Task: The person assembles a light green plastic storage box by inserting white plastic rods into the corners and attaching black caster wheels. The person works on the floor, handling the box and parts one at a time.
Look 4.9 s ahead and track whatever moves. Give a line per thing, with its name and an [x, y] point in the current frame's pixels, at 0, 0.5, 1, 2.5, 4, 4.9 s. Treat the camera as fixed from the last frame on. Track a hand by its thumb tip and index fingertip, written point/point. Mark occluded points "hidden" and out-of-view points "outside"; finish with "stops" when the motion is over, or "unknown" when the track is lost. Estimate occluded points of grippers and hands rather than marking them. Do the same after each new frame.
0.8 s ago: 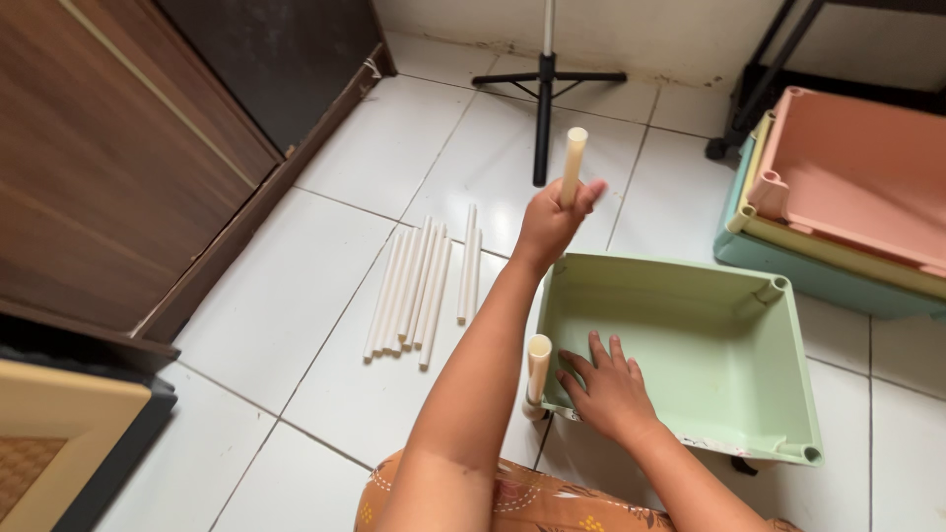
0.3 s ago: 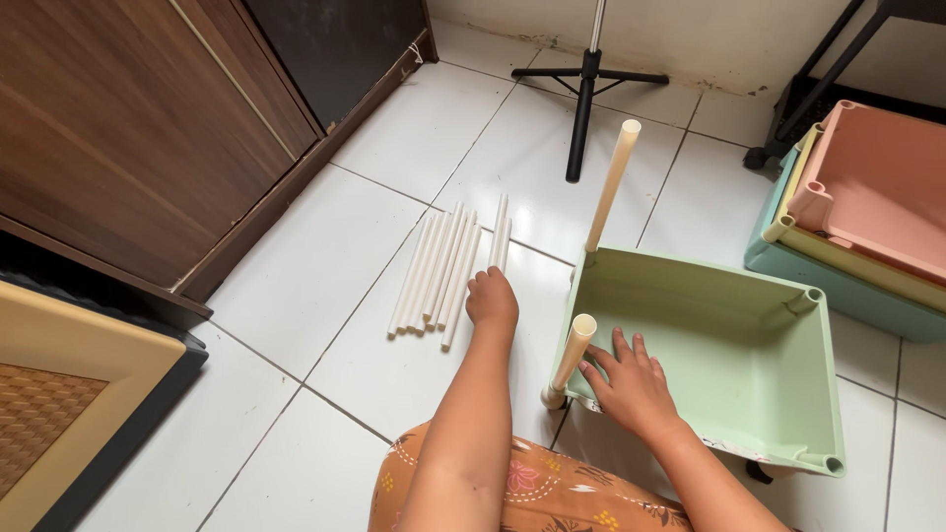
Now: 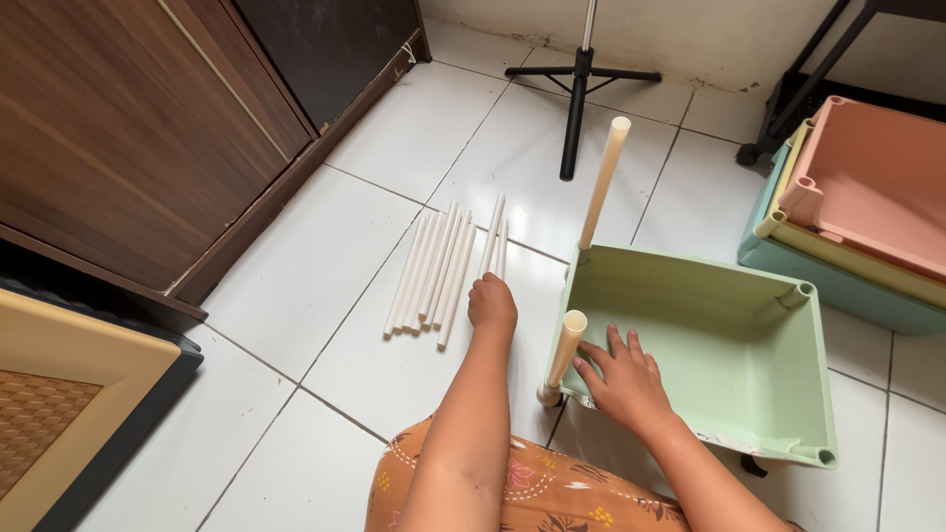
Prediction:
light green plastic box: [695, 352] [691, 349] [685, 347] [649, 337] [631, 305] [631, 304]
white plastic rod: [501, 259] [583, 210] [757, 248] [861, 234] [831, 195] [831, 195]
white plastic rod: [489, 245] [489, 245] [489, 245] [489, 245] [789, 293] [808, 326]
left hand: [499, 295]/[488, 283] [565, 272]/[564, 245] [611, 299]/[609, 261] [549, 282]/[562, 249] [803, 393]/[795, 363] [778, 397]/[776, 381]
right hand: [578, 363]/[583, 342] [592, 325]/[601, 287] [667, 287]/[667, 271] [771, 281]/[781, 272] [735, 415]/[748, 385] [753, 411]/[748, 395]

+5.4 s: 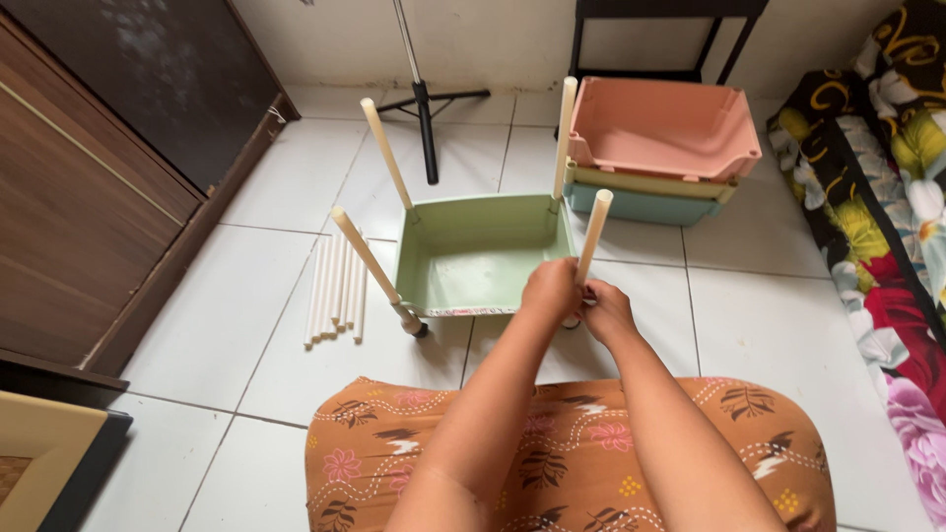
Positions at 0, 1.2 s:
white plastic rod: [591, 244] [594, 222]
left hand: [576, 289]/[578, 277] [507, 279]/[508, 275]
right hand: [578, 304]/[573, 298] [576, 233]/[581, 250]

